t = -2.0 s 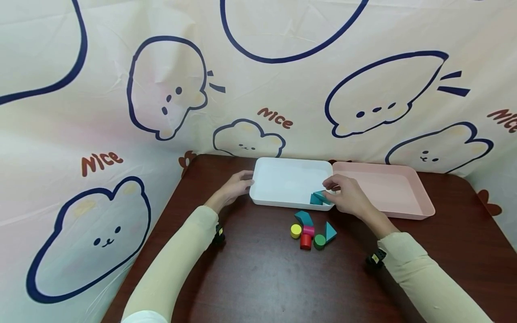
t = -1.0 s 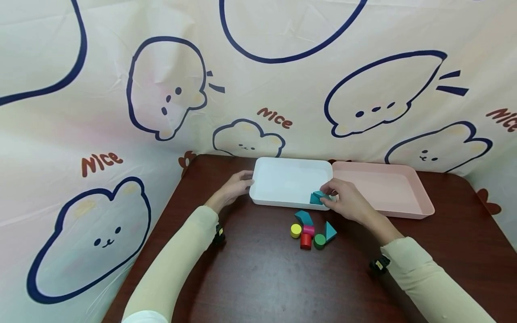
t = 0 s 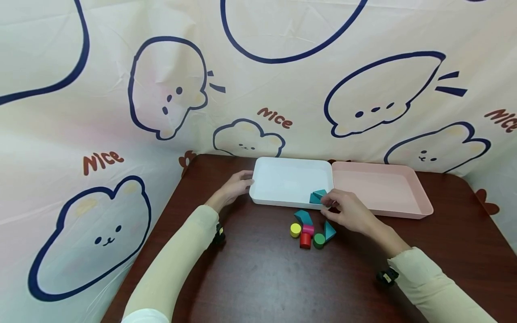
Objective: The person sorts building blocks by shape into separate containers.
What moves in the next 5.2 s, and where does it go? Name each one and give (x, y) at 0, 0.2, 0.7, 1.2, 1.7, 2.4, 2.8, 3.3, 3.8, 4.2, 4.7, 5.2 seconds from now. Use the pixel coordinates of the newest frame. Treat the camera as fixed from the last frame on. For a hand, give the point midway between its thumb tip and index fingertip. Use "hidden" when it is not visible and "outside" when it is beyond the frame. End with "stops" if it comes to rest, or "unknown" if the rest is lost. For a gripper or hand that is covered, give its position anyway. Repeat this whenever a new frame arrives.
right hand: (316, 208) (317, 211) (319, 220) (320, 223) (322, 227) (323, 229) (321, 229) (321, 229) (323, 230) (324, 230) (324, 229) (323, 224)

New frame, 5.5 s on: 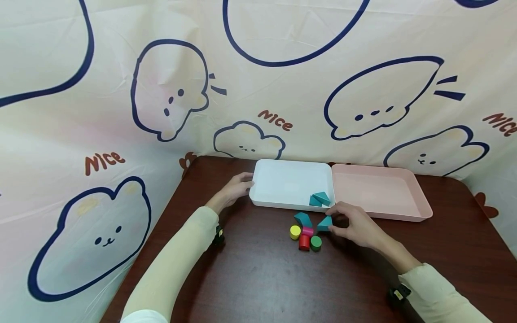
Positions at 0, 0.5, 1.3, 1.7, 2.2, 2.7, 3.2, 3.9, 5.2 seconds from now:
teal triangular block: (325, 224) (321, 218) (317, 212) (313, 205) (306, 198) (304, 195) (302, 195) (302, 198) (303, 202)
right hand: (322, 222) (318, 216) (315, 210) (311, 203) (303, 196) stops

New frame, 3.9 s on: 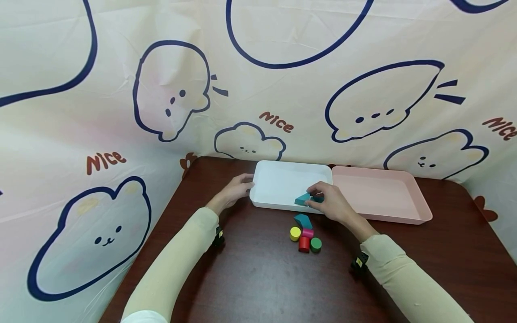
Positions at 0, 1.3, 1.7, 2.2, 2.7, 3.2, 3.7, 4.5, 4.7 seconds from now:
right hand: (301, 198) (301, 198) (300, 199) (299, 203) (299, 209) (300, 215) (301, 221) (296, 220) (296, 221)

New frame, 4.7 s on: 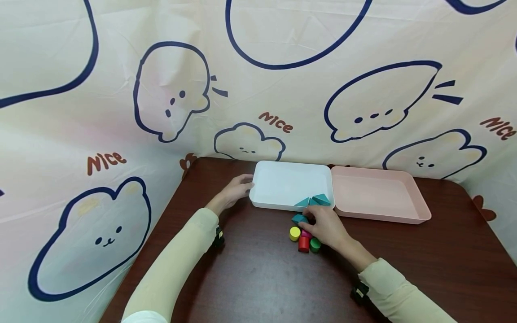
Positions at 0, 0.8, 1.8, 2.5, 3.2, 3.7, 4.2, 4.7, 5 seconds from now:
teal triangular block: (300, 219) (301, 220) (302, 220) (302, 216) (304, 211) (305, 208) (305, 205) (305, 202) (305, 200)
right hand: (295, 221) (297, 220) (297, 220) (296, 215) (298, 209) (298, 207) (299, 203) (299, 200) (299, 198)

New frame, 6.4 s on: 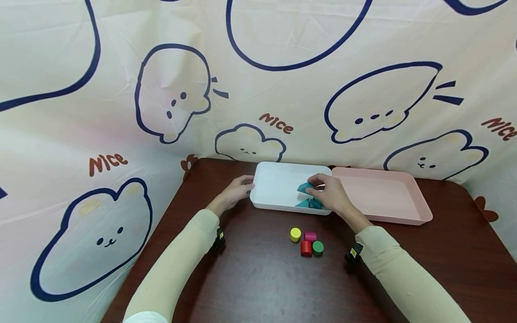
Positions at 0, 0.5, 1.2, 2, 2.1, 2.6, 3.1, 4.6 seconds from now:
right hand: (302, 186) (300, 185) (300, 188) (299, 190) (299, 190) (299, 190) (299, 190) (317, 192)

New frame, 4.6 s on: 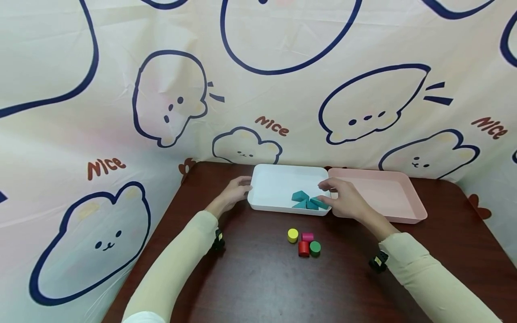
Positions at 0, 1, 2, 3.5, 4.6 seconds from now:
left hand: (247, 182) (267, 181) (289, 225) (289, 234) (289, 234)
right hand: (313, 192) (346, 194) (403, 189) (417, 198) (417, 199)

